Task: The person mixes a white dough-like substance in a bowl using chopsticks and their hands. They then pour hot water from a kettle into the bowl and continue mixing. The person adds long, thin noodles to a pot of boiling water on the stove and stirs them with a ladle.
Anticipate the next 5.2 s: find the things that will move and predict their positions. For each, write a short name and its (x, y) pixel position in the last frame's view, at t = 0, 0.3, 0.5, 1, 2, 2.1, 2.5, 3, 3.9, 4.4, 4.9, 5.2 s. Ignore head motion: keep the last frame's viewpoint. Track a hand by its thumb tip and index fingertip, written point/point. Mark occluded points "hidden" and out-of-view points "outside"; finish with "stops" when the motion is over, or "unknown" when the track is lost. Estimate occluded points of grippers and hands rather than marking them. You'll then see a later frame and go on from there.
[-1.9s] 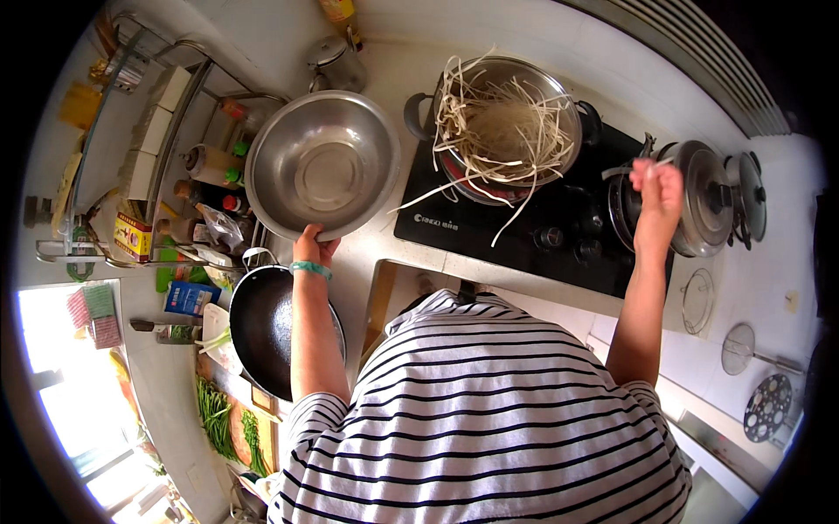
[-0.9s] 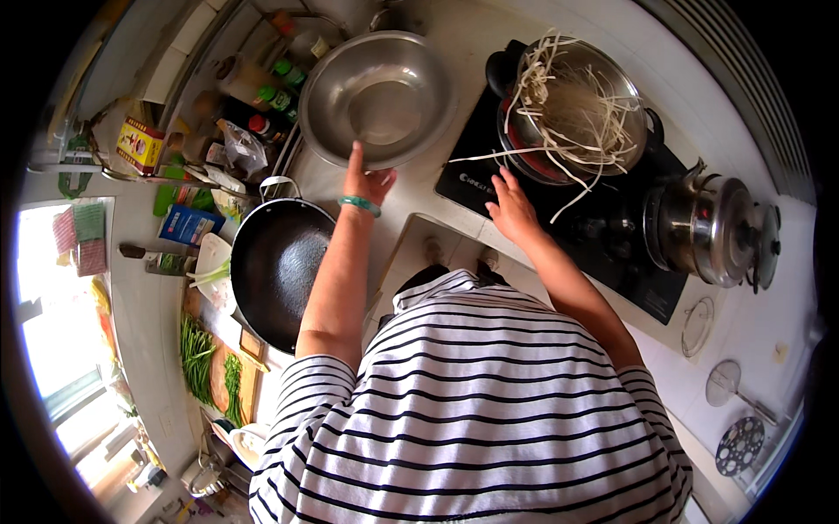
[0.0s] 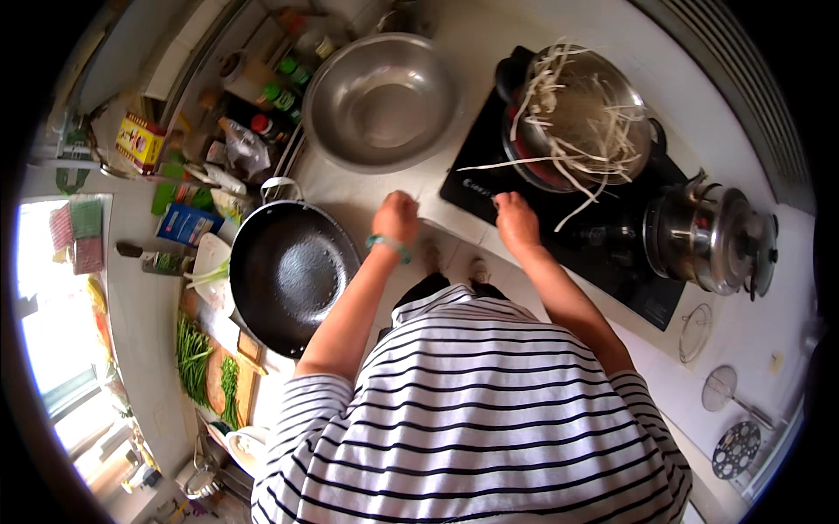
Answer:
bunch of long thin noodles: (577, 121) (577, 121) (577, 121) (577, 121) (582, 108) (587, 108) (599, 122) (600, 148) (592, 111) (568, 162) (508, 207) (508, 207)
black wok with wooden handle: (294, 278) (294, 278) (294, 278) (294, 278) (294, 278) (294, 278) (294, 278) (294, 278) (294, 278) (306, 266) (281, 346) (255, 422)
left hand: (414, 202)/(410, 201) (470, 149)/(465, 147) (554, 105)/(556, 98) (498, 168)/(489, 168) (541, 116)/(541, 107) (553, 125)/(554, 120) (569, 149)/(564, 146) (551, 204)/(543, 183) (327, 364)/(319, 371) (325, 362)/(316, 363) (336, 432)/(331, 436) (349, 471)/(346, 477)
right hand: (504, 208)/(501, 201) (499, 248)/(490, 236) (581, 247)/(577, 234) (617, 201)/(624, 169) (602, 120)/(607, 118) (601, 124)/(606, 122) (616, 152)/(622, 130) (603, 207)/(606, 168) (624, 91)/(617, 71) (587, 97)/(589, 65) (365, 200)/(356, 190) (309, 234)/(304, 228)

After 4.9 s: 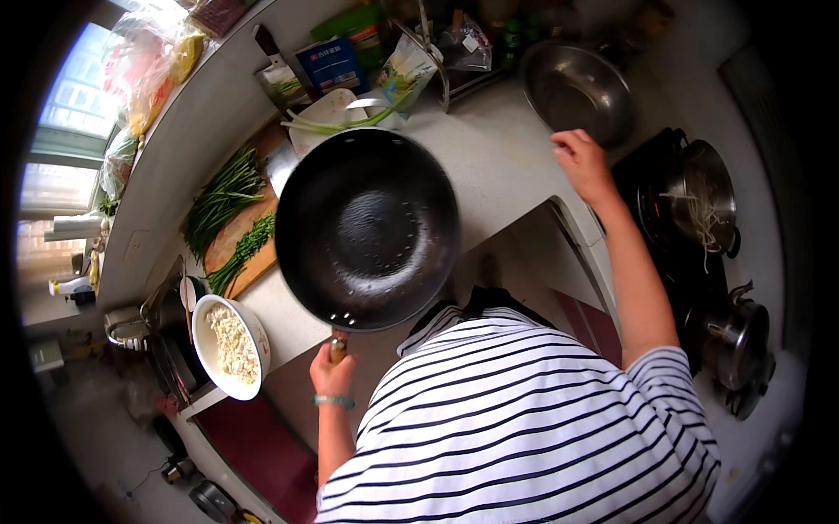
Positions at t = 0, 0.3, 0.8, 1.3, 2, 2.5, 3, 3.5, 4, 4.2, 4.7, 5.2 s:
black wok with wooden handle: (367, 228) (280, 290) (334, 255) (419, 199) (437, 179) (416, 196) (429, 186) stops
metal ladle with wooden handle: hidden hidden hidden hidden hidden (177, 384) (177, 384) (177, 384) (174, 383) (178, 370) (168, 372) (152, 399)
left hand: (352, 354)/(341, 356) (338, 404)/(330, 410) (350, 374)/(341, 377) (370, 302)/(360, 298) (389, 281)/(373, 274) (344, 352)/(330, 349) (270, 423)/(261, 421) (226, 426)/(221, 426) (193, 396)/(192, 395) (195, 387)/(193, 387) (178, 383)/(181, 384) (183, 420)/(185, 416)
right hand: (558, 151)/(554, 140) (456, 152)/(452, 145) (442, 212)/(437, 200) (567, 238)/(569, 225) (516, 208)/(507, 195) (401, 220)/(387, 211) (271, 336)/(263, 329) (203, 364)/(197, 363) (205, 370)/(201, 365) (210, 389)/(206, 383) (211, 402)/(208, 397) (214, 419)/(209, 412)

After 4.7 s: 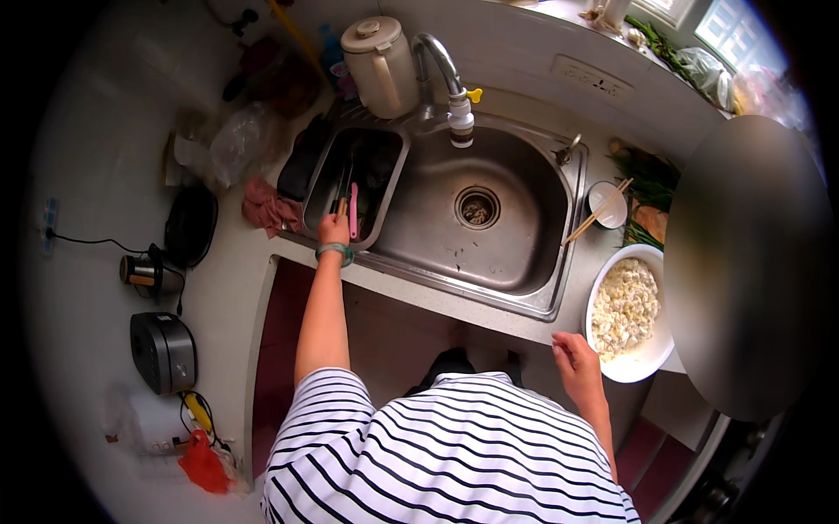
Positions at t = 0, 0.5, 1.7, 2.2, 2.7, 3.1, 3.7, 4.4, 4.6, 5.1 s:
metal ladle with wooden handle: (346, 183) (462, 242) (739, 492) (758, 468) hidden (761, 448) (762, 453) (764, 444) (765, 449) (763, 452)
left hand: (345, 213)/(342, 216) (473, 334)/(479, 328) (750, 427)/(750, 422) (774, 400)/(773, 397) (768, 380)/(768, 374) (770, 387)/(768, 384) stops
right hand: (558, 350)/(559, 338) (577, 384)/(580, 369) (703, 509)/(706, 508) (734, 492)/(736, 489) (742, 492)/(744, 487) (744, 472)/(745, 469) (745, 475)/(746, 473) (747, 462)/(750, 458) (746, 471)/(752, 465) (744, 471)/(748, 468)

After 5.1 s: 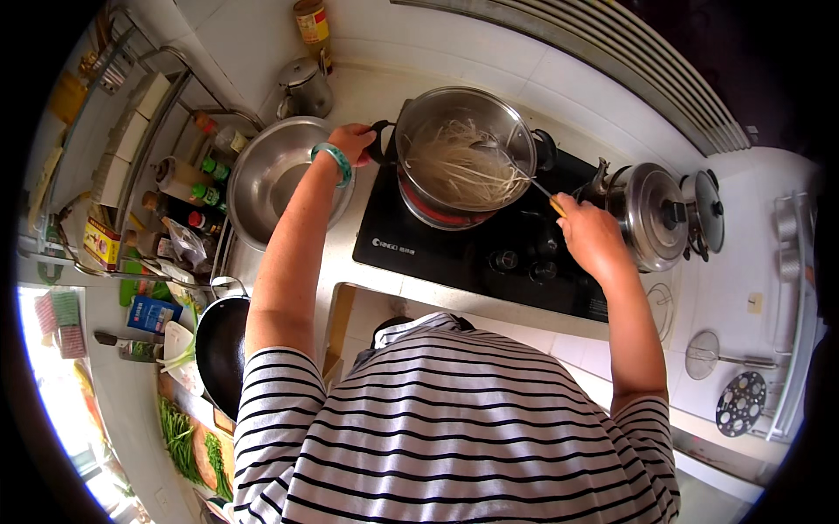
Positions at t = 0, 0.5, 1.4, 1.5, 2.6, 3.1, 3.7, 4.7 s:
metal ladle with wooden handle: (527, 176) (513, 184) (535, 161) (536, 159) (538, 155) (490, 173) (524, 186) (528, 155)
right hand: (565, 221)/(564, 199) (573, 228)/(564, 202) (580, 183)/(563, 168) (577, 183)/(562, 166) (583, 191)/(579, 171) (548, 213)/(535, 186) (582, 219)/(569, 197) (581, 194)/(575, 173)

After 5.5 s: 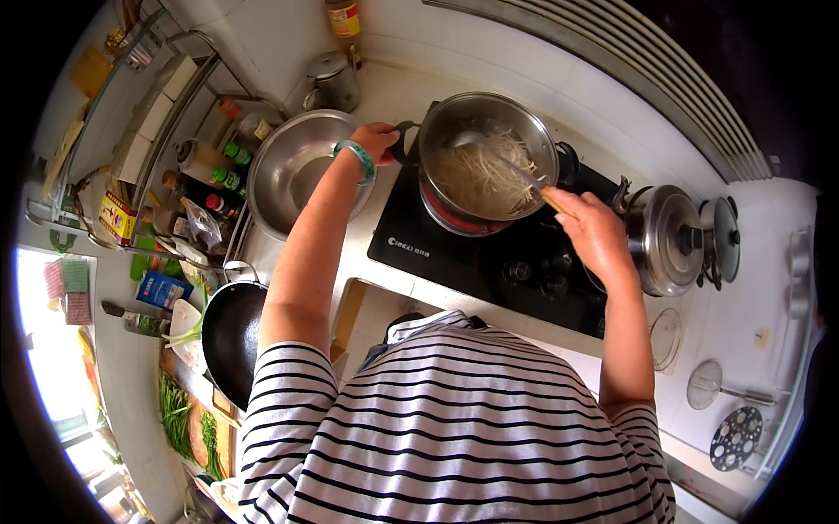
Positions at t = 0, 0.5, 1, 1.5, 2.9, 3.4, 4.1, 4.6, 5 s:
black wok with wooden handle: (237, 343) (237, 343) (237, 343) (237, 343) (237, 343) (237, 343) (261, 342) (254, 337) (254, 337)
metal ladle with wooden handle: (514, 170) (559, 189) (558, 187) (544, 180) (348, 215) (344, 212) (312, 231) (324, 280) (324, 280)
left hand: (398, 132)/(399, 131) (398, 132)/(399, 133) (397, 133)/(397, 133) (397, 132)/(398, 133) (402, 340)/(401, 330) (277, 427)/(264, 424) (313, 437)/(300, 435) (289, 457)/(272, 456) unknown
right hand: (565, 221)/(557, 193) (616, 243)/(609, 213) (608, 242)/(602, 215) (587, 230)/(583, 204) (419, 229)/(407, 209) (391, 210)/(380, 194) (359, 229)/(345, 206) (261, 327)/(247, 314) (238, 443)/(229, 434)

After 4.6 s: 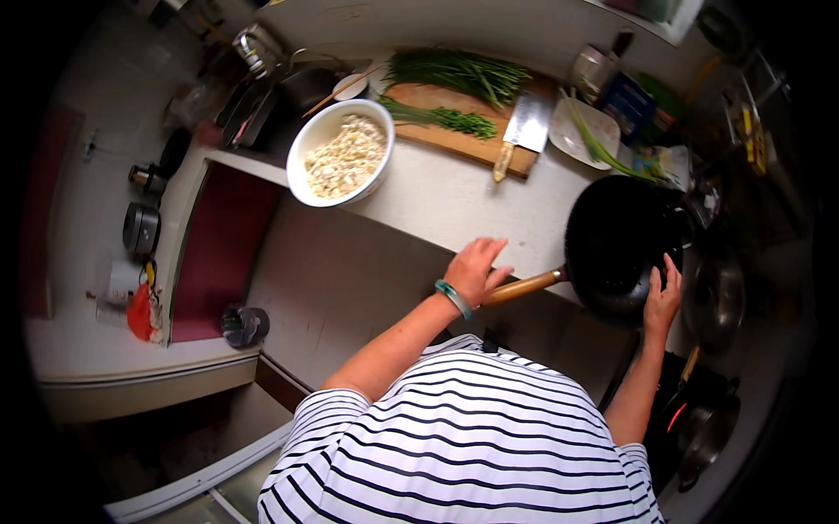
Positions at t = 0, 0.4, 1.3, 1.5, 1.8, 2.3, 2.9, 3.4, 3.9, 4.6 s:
large white mixing bowl: (341, 152) (341, 152) (350, 159) (359, 164) stops
crumbly white dough: (345, 156) (345, 156) (345, 156) (351, 161) (356, 165) (339, 156) (353, 168) (347, 161) (333, 166) (356, 172)
left hand: (503, 268)/(500, 243) (75, 271)/(62, 270) (303, 154)/(299, 154) (310, 156)/(315, 159) (312, 156)/(319, 160) (312, 157)/(318, 154) stops
right hand: (656, 270)/(665, 255) (519, 197)/(525, 184) (373, 127)/(385, 122) (372, 123)/(389, 129) (359, 131)/(377, 146) (331, 184)/(333, 166) (358, 159)/(354, 147) (353, 125)/(372, 131) (338, 163)/(348, 157) (363, 157)/(362, 145)

